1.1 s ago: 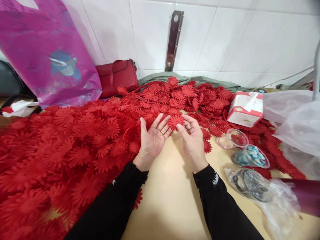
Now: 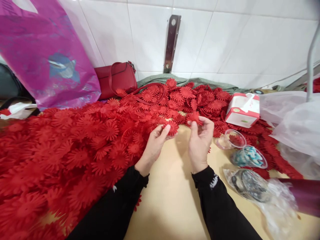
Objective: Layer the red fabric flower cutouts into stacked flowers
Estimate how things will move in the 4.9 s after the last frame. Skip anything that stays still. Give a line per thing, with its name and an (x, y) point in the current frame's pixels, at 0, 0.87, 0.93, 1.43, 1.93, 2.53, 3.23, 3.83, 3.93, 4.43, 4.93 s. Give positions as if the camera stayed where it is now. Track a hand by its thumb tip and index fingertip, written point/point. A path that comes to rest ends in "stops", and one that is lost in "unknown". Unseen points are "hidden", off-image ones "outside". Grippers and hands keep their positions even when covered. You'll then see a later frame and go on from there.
red fabric flower cutout stack: hidden hidden hidden hidden hidden hidden hidden (183, 138) (181, 138) (172, 135) (174, 129)
red fabric flower cutout: hidden hidden hidden hidden hidden hidden hidden (199, 121) (178, 112) hidden hidden
left hand: (173, 126)/(172, 129) (172, 126)/(172, 129) (176, 129)/(174, 132) (173, 128)/(169, 133) (172, 126)/(171, 129) (170, 126)/(170, 128) (175, 129)/(171, 132) (178, 133)/(177, 135) (182, 144)/(183, 144) (173, 135)/(174, 131) (172, 129)/(171, 130)
right hand: (191, 123)/(193, 118) (193, 123)/(198, 123) (195, 123)/(202, 121) (174, 129)/(175, 123) (198, 124)/(200, 120) (173, 128)/(173, 127) (174, 131)/(175, 117) (197, 123)/(201, 116) (184, 128)/(187, 112) (191, 125)/(190, 115) (184, 126)/(182, 119)

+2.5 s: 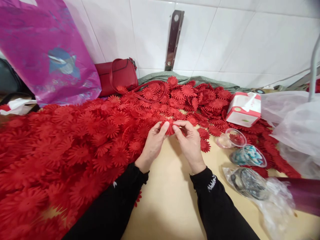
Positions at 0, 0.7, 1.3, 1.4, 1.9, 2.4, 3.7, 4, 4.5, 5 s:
red fabric flower cutout stack: hidden hidden (184, 137) (182, 136) (172, 133) (175, 127) (185, 122) (190, 125) (177, 127) (186, 123)
red fabric flower cutout: hidden hidden (201, 120) (180, 110) hidden hidden hidden hidden hidden hidden
left hand: (171, 124)/(171, 126) (176, 128)/(172, 130) (179, 131)/(178, 134) (183, 142)/(183, 142) (174, 134)/(174, 130) (174, 127)/(172, 128) (167, 124)/(166, 123) (165, 123)/(164, 120) (173, 128)/(168, 125) (171, 125)/(168, 124)
right hand: (175, 126)/(174, 125) (176, 129)/(177, 115) (198, 122)/(202, 114) (185, 126)/(188, 111) (193, 124)/(191, 113) (185, 124)/(183, 118) (188, 123)/(193, 120) (189, 123)/(193, 120) (178, 127)/(178, 122) (188, 123)/(192, 122)

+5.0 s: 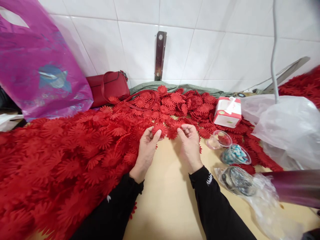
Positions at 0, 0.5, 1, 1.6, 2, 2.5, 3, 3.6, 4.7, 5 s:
red fabric flower cutout stack: (176, 129) (167, 132) (166, 132) (167, 130) (167, 132) (164, 134) (177, 128) (163, 133) (170, 125) (163, 132)
left hand: (162, 131)/(160, 130) (162, 132)/(153, 127) (165, 133)/(161, 128) (163, 133)/(164, 131) (164, 133)/(162, 133) (164, 133)/(162, 136) (163, 132)/(157, 130) (156, 129)/(149, 122) (156, 131)/(160, 130) (163, 132)/(162, 133)
right hand: (178, 128)/(182, 127) (172, 132)/(174, 124) (171, 130)/(170, 131) (172, 130)/(172, 129) (169, 131)/(168, 126) (166, 133)/(166, 129) (179, 127)/(179, 129) (168, 132)/(166, 130) (176, 128)/(176, 128) (168, 133)/(169, 127)

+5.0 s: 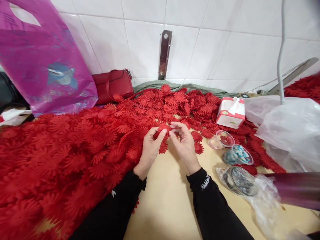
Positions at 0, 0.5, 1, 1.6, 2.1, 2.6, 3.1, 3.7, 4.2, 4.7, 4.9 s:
red fabric flower cutout stack: (166, 130) (169, 132) (181, 128) (167, 131) (164, 132) (181, 127) (164, 132) (170, 131) (185, 126) (166, 130) (167, 132)
left hand: (166, 131)/(165, 131) (168, 132)/(166, 137) (161, 131)/(150, 116) (163, 130)/(157, 121) (165, 129)/(158, 126) (161, 128)/(155, 121) (166, 131)/(160, 125) (167, 131)/(166, 124) (168, 133)/(164, 124) (165, 131)/(159, 124) (168, 132)/(162, 125)
right hand: (171, 131)/(172, 126) (174, 129)/(174, 131) (185, 126)/(181, 127) (175, 128)/(176, 126) (166, 134)/(166, 132) (182, 127)/(178, 129) (168, 132)/(166, 131) (174, 129)/(175, 130) (188, 126)/(191, 128) (172, 130)/(172, 126) (169, 131)/(173, 129)

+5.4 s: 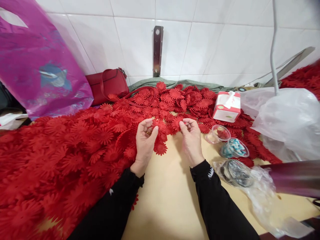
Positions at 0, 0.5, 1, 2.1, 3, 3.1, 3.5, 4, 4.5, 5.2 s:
red fabric flower cutout stack: (178, 125) (166, 128) (162, 130) (170, 128) (163, 131) (165, 132) (177, 125) (163, 131) (171, 129) (165, 129)
left hand: (159, 127)/(153, 121) (162, 130)/(161, 124) (162, 128)/(158, 132) (150, 122)/(148, 127) (162, 127)/(157, 133) (162, 127)/(160, 134) (163, 126)/(162, 133) (160, 127)/(161, 129) (136, 122)/(131, 120) (150, 122)/(146, 127)
right hand: (181, 121)/(185, 121) (169, 127)/(174, 124) (164, 129)/(165, 128) (172, 125)/(170, 129) (167, 129)/(165, 125) (166, 129)/(164, 126) (175, 124)/(173, 125) (171, 128)/(166, 127) (169, 129)/(166, 122) (167, 126)/(172, 124)

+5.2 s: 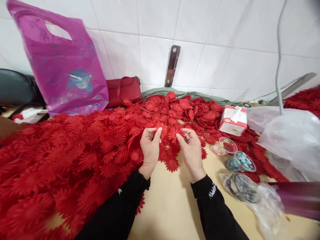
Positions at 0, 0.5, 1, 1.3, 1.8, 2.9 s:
red fabric flower cutout stack: (174, 135) (174, 139) (179, 141) (181, 141) (190, 138) hidden
left hand: (162, 128)/(157, 132) (167, 130)/(162, 130) (181, 141)/(176, 148) (183, 140)/(177, 148) (153, 118)/(147, 117) (176, 137)/(174, 136)
right hand: (177, 133)/(181, 131) (179, 135)/(176, 138) (180, 140)/(178, 137) (181, 140)/(180, 142) (188, 137)/(190, 134) (208, 148)/(205, 142)

